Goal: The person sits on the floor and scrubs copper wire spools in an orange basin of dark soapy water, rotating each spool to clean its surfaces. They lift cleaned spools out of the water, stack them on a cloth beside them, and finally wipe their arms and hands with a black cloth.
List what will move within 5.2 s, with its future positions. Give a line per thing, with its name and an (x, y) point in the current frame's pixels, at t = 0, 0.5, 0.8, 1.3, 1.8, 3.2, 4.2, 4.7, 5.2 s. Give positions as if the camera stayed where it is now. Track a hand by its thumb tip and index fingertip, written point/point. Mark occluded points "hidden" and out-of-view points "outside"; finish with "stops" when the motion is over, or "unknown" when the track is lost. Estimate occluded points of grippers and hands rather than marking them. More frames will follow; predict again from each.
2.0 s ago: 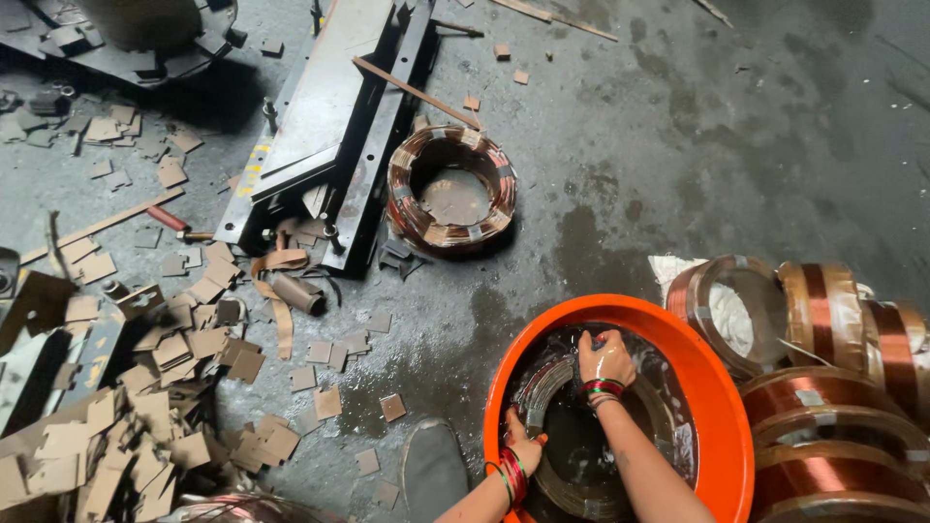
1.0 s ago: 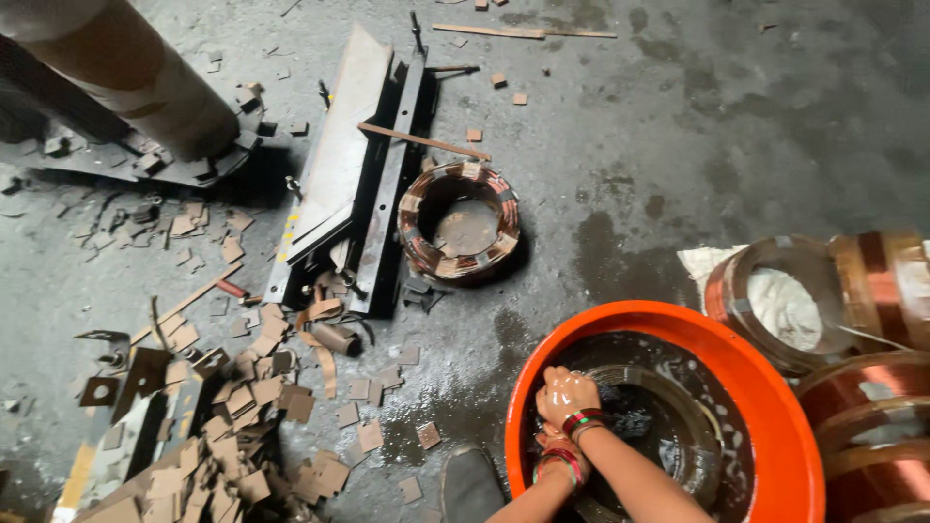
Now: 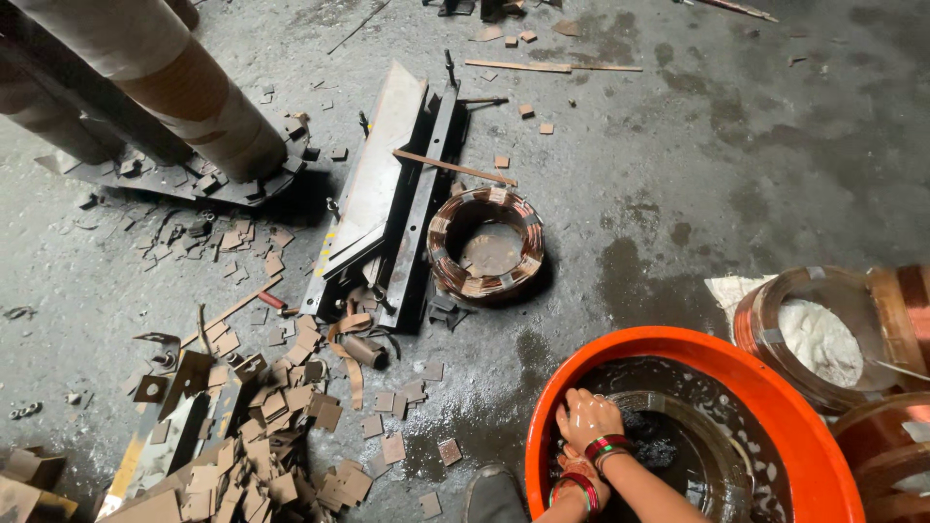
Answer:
wet taped copper wire spool: (663, 468) (672, 491) (677, 501) (670, 518) (646, 505) (637, 501) (673, 508) (668, 492) (682, 502)
black scrubbing cloth: hidden (615, 401) (602, 426) (580, 469) (674, 492) (641, 466) (671, 471) (638, 459) hidden
left hand: (604, 477)/(574, 436) (611, 505)/(581, 451) (614, 516)/(585, 463) outside/(581, 477) (589, 499)/(567, 471) (576, 505)/(543, 457) (610, 522)/(584, 478) (609, 490)/(580, 425) (594, 477)/(587, 481)
right hand: (562, 404)/(573, 405) (617, 387)/(628, 395) (574, 437)/(582, 434) (579, 424)/(587, 420) (710, 435)/(720, 449) (648, 397)/(657, 413) (682, 397)/(692, 409) (648, 464)/(660, 465) outside/(622, 476)

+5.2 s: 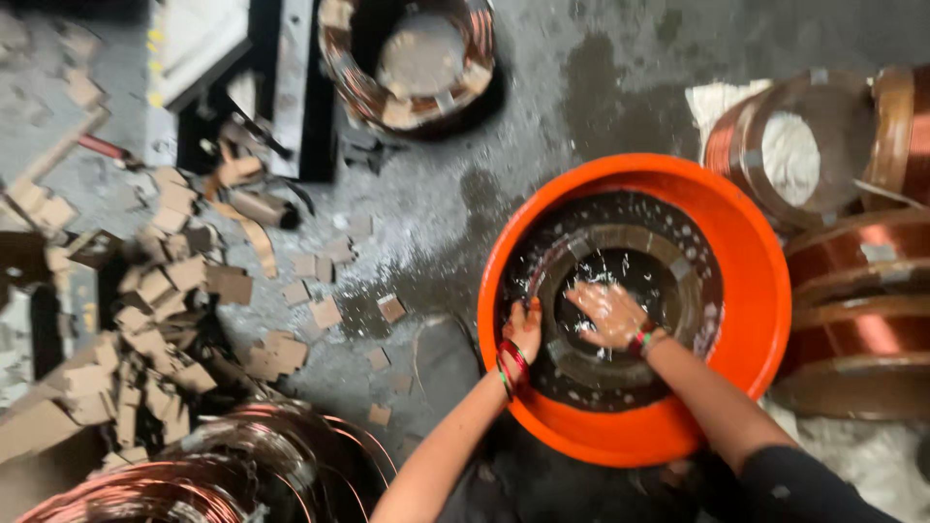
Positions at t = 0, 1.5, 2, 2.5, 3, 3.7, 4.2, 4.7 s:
wet taped copper wire spool: (616, 307) (644, 284) (644, 278) (656, 275) (652, 273) (650, 272) (654, 280) (659, 280)
black scrubbing cloth: hidden (559, 290) (584, 220) hidden hidden (588, 224) (575, 236) (700, 281)
left hand: (535, 295)/(527, 298) (537, 287)/(560, 271) (547, 280)/(560, 285) (554, 281)/(571, 286) (554, 276)/(570, 277) (554, 278)/(568, 285) (563, 288)/(573, 296) (617, 319)/(567, 275)
right hand: (575, 335)/(562, 291) (561, 281)/(565, 276) (576, 225)/(585, 214) (578, 292)/(581, 289) (576, 316)/(576, 311) (580, 233)/(584, 221) (586, 228)/(583, 202) (727, 251)/(737, 253)

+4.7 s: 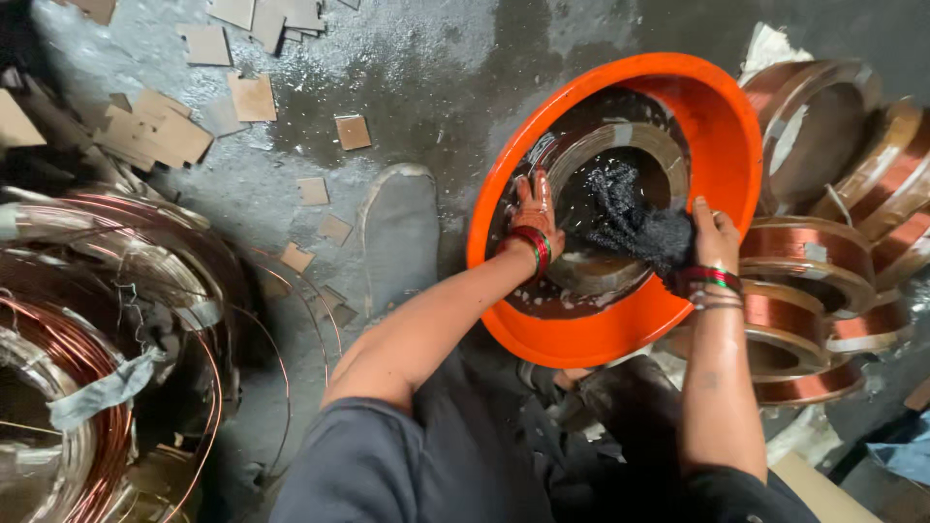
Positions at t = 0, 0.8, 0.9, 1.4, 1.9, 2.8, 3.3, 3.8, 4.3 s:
black scrubbing cloth: (642, 221) (677, 247) (620, 218) (584, 179) (559, 156) (550, 246) (553, 235) (555, 213) (557, 174)
left hand: (558, 230)/(529, 168) (606, 288)/(591, 251) (599, 291)/(593, 273) (545, 194)/(531, 174) (520, 172)/(540, 176) (536, 171)/(545, 172) (545, 168)/(554, 176) stops
right hand: (682, 204)/(683, 208) (712, 247)/(726, 232) (645, 207)/(656, 197) (571, 170)/(590, 149) (555, 133)/(569, 145) (540, 227)/(556, 236) (539, 223)/(552, 226) (542, 201)/(558, 205) (571, 127)/(585, 146)

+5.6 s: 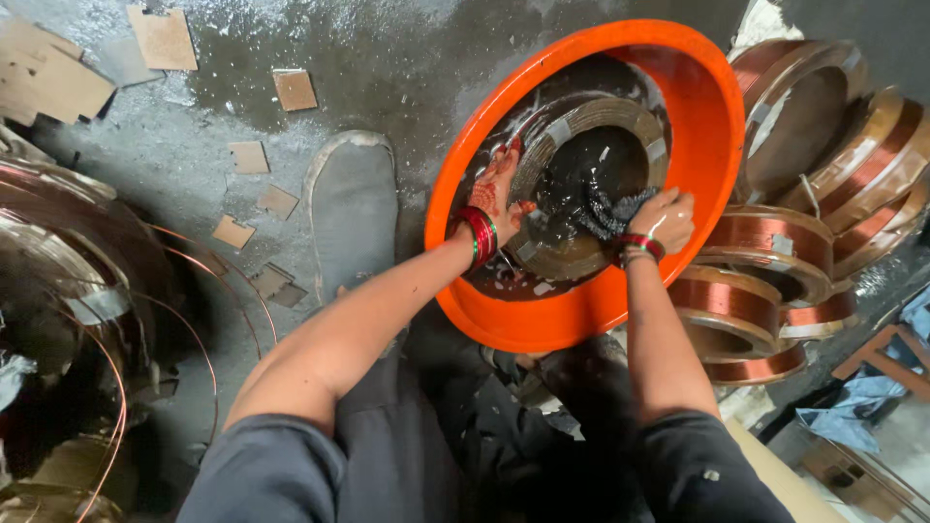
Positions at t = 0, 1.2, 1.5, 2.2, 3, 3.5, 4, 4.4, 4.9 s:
wet taped copper wire spool: (589, 186) (599, 178) (601, 171) (607, 171) (591, 190) (596, 187) (603, 189) (600, 184) (593, 192)
black scrubbing cloth: (616, 212) (518, 214) (565, 106) (524, 207) (534, 203) (540, 201) (527, 218) (566, 199) (616, 176)
left hand: (516, 204)/(510, 144) (514, 122)/(519, 126) (521, 108)/(526, 124) (521, 119)/(521, 118) (601, 129)/(595, 71) (513, 130)/(526, 137) (519, 132)/(528, 133) (513, 127)/(516, 140) (586, 181)/(554, 124)
right hand: (679, 175)/(681, 188) (509, 214)/(522, 216) (582, 63)/(592, 91) (512, 185)/(524, 189) (548, 183)/(559, 154) (522, 193)/(538, 194) (520, 206)/(526, 199) (527, 137)/(540, 138) (660, 131)/(640, 140)

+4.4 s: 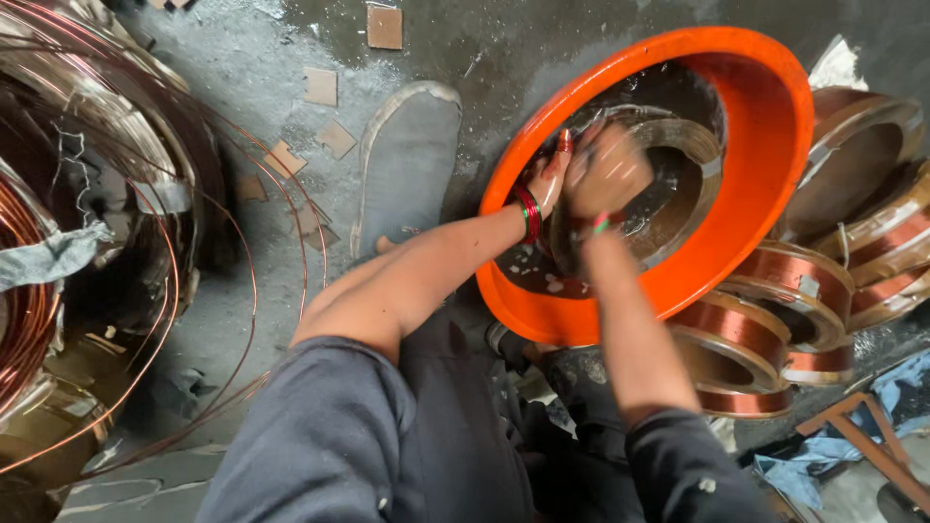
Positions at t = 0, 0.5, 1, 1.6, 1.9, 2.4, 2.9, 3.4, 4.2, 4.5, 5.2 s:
black scrubbing cloth: (608, 203) (662, 190) (625, 173) (608, 215) (598, 170) (613, 140) (629, 110) (698, 94) (645, 229) (630, 215) (582, 171)
left hand: (568, 122)/(565, 137) (634, 188)/(615, 126) (616, 244)/(607, 204) (565, 158)/(559, 154) (551, 155)/(558, 173) (553, 149)/(554, 175) (555, 147)/(571, 137) (552, 149)/(569, 145) (587, 185)/(612, 120) (649, 114)/(643, 82) (565, 135)/(576, 137)
right hand: (587, 133)/(599, 137) (716, 154)/(692, 160) (603, 186)/(623, 158) (593, 200)/(617, 195) (599, 139)/(618, 140) (591, 135)/(624, 131) (629, 85)/(649, 94) (697, 76)/(707, 90) (678, 198)/(679, 212) (581, 190)/(598, 167) (561, 163)/(574, 166)

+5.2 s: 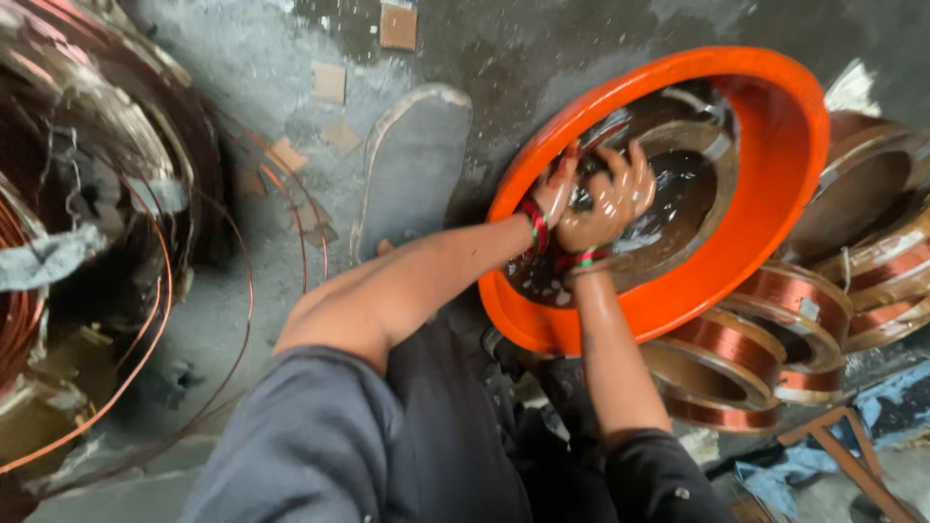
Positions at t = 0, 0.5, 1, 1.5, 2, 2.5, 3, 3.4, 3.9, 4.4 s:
black scrubbing cloth: (590, 180) (588, 197) (607, 176) (634, 156) (641, 226) (594, 218) (580, 205) (584, 200) (588, 195) (609, 195)
left hand: (574, 141)/(584, 143) (589, 142)/(587, 137) (590, 139)/(596, 130) (593, 164)/(574, 146) (610, 189)/(637, 123) (573, 132)/(569, 133) (579, 135)/(584, 130) (595, 131)/(604, 122) (593, 129)/(599, 120) (612, 149)/(593, 125)
right hand: (569, 170)/(582, 174) (574, 190)/(586, 184) (607, 152)/(614, 157) (689, 113)/(695, 107) (680, 195)/(685, 197) (597, 156)/(606, 145) (566, 190)/(573, 178) (595, 165)/(607, 151) (583, 171)/(585, 166) (646, 131)/(648, 119)

